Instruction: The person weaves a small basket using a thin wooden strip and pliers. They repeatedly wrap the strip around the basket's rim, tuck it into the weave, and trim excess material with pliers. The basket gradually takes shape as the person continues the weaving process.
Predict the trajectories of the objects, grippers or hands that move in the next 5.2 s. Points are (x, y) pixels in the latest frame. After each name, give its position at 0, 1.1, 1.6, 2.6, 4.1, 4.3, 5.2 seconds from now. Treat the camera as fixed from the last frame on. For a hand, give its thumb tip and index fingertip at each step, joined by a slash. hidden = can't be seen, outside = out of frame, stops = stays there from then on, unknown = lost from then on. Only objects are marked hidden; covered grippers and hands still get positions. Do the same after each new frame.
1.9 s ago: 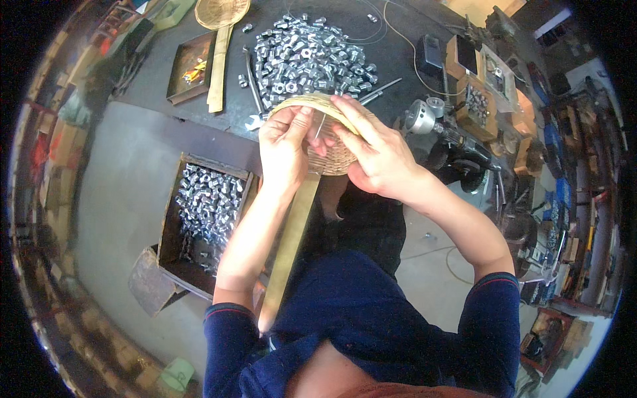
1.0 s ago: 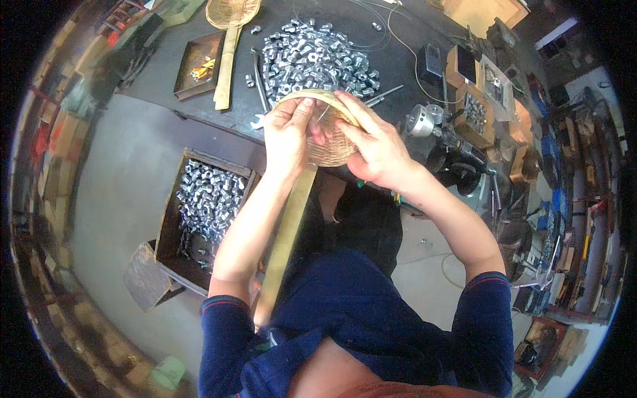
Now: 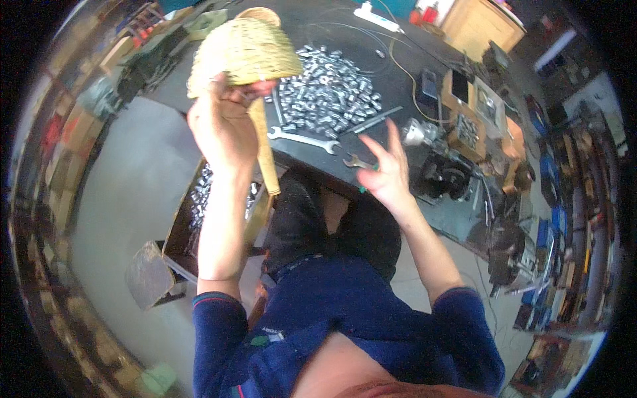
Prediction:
woven bamboo strainer with long handle: (245, 62) (316, 83) (355, 102) (408, 158) (399, 82) (390, 73) (346, 108)
green and yellow pliers: hidden (371, 221) (401, 217) (466, 259) (420, 256) (401, 248) (367, 235)
thin metal wire: hidden hidden hidden hidden (398, 161) (386, 148) (347, 158)
left hand: (219, 75)/(241, 62) (317, 101)/(327, 93) (353, 128)/(367, 127) (408, 192)/(416, 187) (399, 97)/(408, 104) (396, 94)/(403, 92) (314, 108)/(332, 96)
right hand: (359, 173)/(361, 139) (373, 241)/(365, 227) (395, 230)/(385, 224) (480, 265)/(465, 273) (404, 266)/(408, 268) (376, 259)/(379, 258) (369, 244)/(373, 216)

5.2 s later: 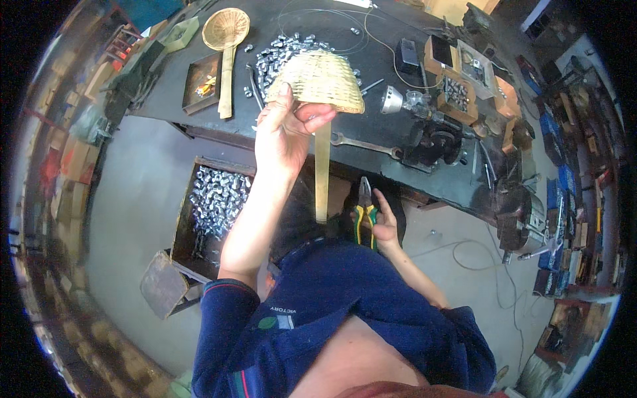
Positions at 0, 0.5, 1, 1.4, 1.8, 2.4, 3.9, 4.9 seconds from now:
woven bamboo strainer with long handle: (317, 86) (309, 86) (341, 93) (330, 90) (330, 90) (318, 88) (307, 95) (312, 96)
green and yellow pliers: (365, 212) (382, 193) (380, 174) (366, 169) (360, 171) (353, 167) (320, 177) (316, 183)
thin metal wire: (323, 135) (308, 143) (321, 140) (341, 140) (341, 125) (332, 123) (301, 138) (305, 143)
left hand: (283, 91)/(302, 76) (301, 104)/(310, 96) (312, 92)/(329, 86) (320, 103)/(334, 97) (322, 103)/(339, 106) (311, 103)/(328, 105) (288, 95)/(322, 95) (303, 94)/(330, 101)
right hand: (369, 221)/(371, 193) (397, 217)/(365, 198) (413, 192)/(361, 173) (396, 193)/(360, 179) (370, 192)/(338, 175) (365, 191)/(343, 189) (310, 194)/(301, 186) (304, 203)/(297, 191)

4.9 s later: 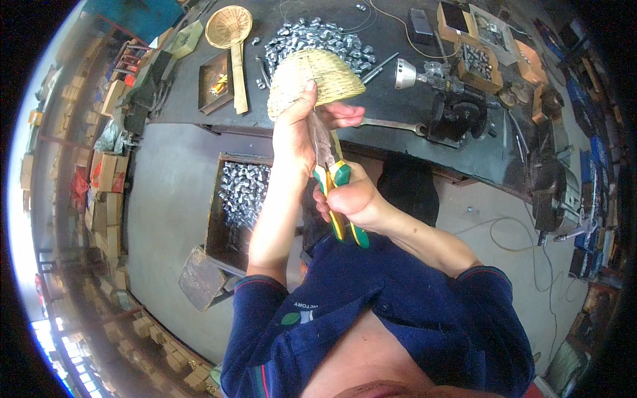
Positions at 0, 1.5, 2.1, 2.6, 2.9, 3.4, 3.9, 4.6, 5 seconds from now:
woven bamboo strainer with long handle: (314, 82) (302, 86) (311, 85) (316, 84) (308, 78) (294, 82) (299, 87) (319, 82) (308, 74)
green and yellow pliers: (331, 171) (339, 166) (343, 169) (343, 170) (343, 158) (390, 118) (396, 109) (383, 117) (383, 117)
thin metal wire: (315, 131) hidden hidden (331, 133) (327, 125) (312, 143) (319, 152) (336, 147) (298, 108)
left hand: (303, 82)/(335, 83) (315, 88)/(330, 83) (312, 89)/(334, 87) (324, 84)/(341, 85) (309, 74)/(336, 77) (302, 93)/(322, 84) (318, 114)/(337, 88) (334, 116)/(347, 99) (300, 114)/(308, 108)
right hand: (319, 193)/(313, 181) (328, 182)/(323, 168) (334, 184)/(326, 168) (333, 185)/(327, 170) (335, 172)/(325, 161) (382, 138)/(388, 102) (395, 118)/(403, 88) (331, 130)/(326, 127) (332, 131)/(317, 129)

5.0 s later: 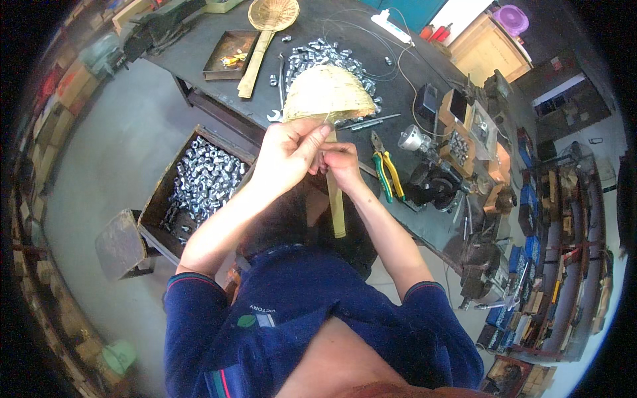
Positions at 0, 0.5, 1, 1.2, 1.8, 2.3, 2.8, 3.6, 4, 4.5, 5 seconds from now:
woven bamboo strainer with long handle: (328, 97) (329, 86) (366, 40) (373, 64) (368, 87) (435, 207) (441, 256) (415, 226) (388, 161) (375, 154) (357, 153)
thin metal wire: (326, 124) (336, 89) (342, 68) (355, 80) (387, 132) (409, 173) (421, 222) (421, 212) (390, 159) (379, 164) (348, 158)
left hand: (328, 131)/(332, 129) (317, 88)/(301, 79) (343, 84)/(348, 71) (346, 89)/(359, 74) (361, 88)/(371, 78) (414, 171)/(426, 186) (436, 236)/(441, 251) (432, 241)/(438, 238) (393, 187)/(398, 169) (377, 186)/(385, 164) (352, 168)/(356, 156)
right hand: (322, 155)/(310, 148) (324, 151)/(308, 146) (330, 92)/(320, 84) (325, 102)/(315, 93) (324, 117)/(314, 116) (434, 304)/(406, 288) (456, 237)/(430, 220) (443, 227)/(437, 202) (409, 223)/(436, 178) (394, 190)/(409, 176) (362, 169)/(370, 156)

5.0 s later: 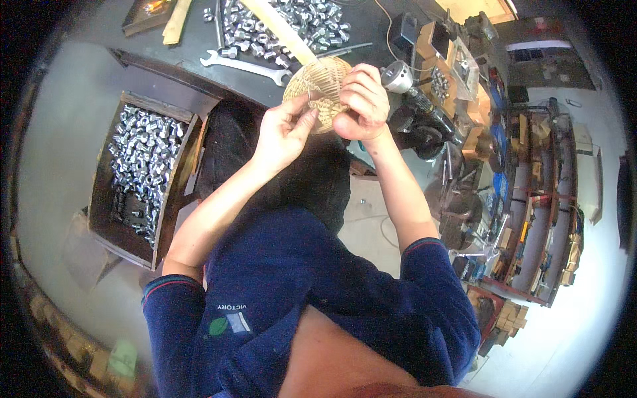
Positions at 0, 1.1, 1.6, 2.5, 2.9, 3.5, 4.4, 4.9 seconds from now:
woven bamboo strainer with long handle: (322, 95) (326, 115) (343, 109) (352, 103) (343, 102) (340, 107) (320, 103) (327, 105)
thin metal wire: (311, 101) (340, 118) (342, 114) (354, 133) hidden hidden (333, 157) (338, 155)
left hand: (317, 114)/(321, 98) (329, 105)/(346, 109) (336, 113)/(350, 115) (354, 136)/(353, 137) (355, 142)/(356, 139) (358, 153)/(358, 154) (329, 166)/(327, 163) (341, 150)/(345, 162)
right hand: (331, 116)/(341, 99) (351, 106)/(349, 90) (367, 118)/(372, 96) (400, 120)/(391, 96) (391, 112)/(383, 97) (398, 128)/(382, 109) (375, 120)/(366, 97) (388, 129)/(371, 109)

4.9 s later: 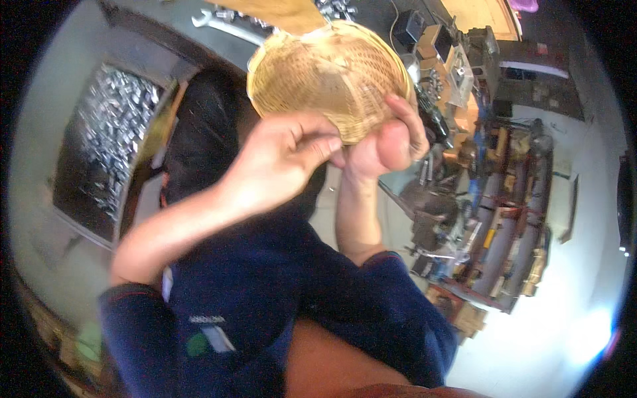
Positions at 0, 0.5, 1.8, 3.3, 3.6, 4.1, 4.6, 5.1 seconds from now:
woven bamboo strainer with long handle: (331, 84) (329, 85) (313, 90) (295, 90) (298, 92) (300, 91) stops
thin metal wire: (333, 141) (337, 141) hidden (285, 128) (285, 136) (295, 140) (299, 145) (305, 141)
left hand: (339, 135)/(340, 149) (342, 147)/(342, 152) (331, 143)/(333, 141) (283, 96)/(288, 104) (287, 104)/(290, 111) (289, 108)/(292, 113) (295, 118)/(301, 116) (303, 109)/(307, 117)
right hand: (396, 121)/(378, 96) (396, 114)/(376, 96) (362, 121)/(348, 103) (346, 123)/(320, 76) (331, 120)/(326, 82) (319, 115)/(328, 83) (320, 113)/(327, 86) (330, 110)/(327, 81)

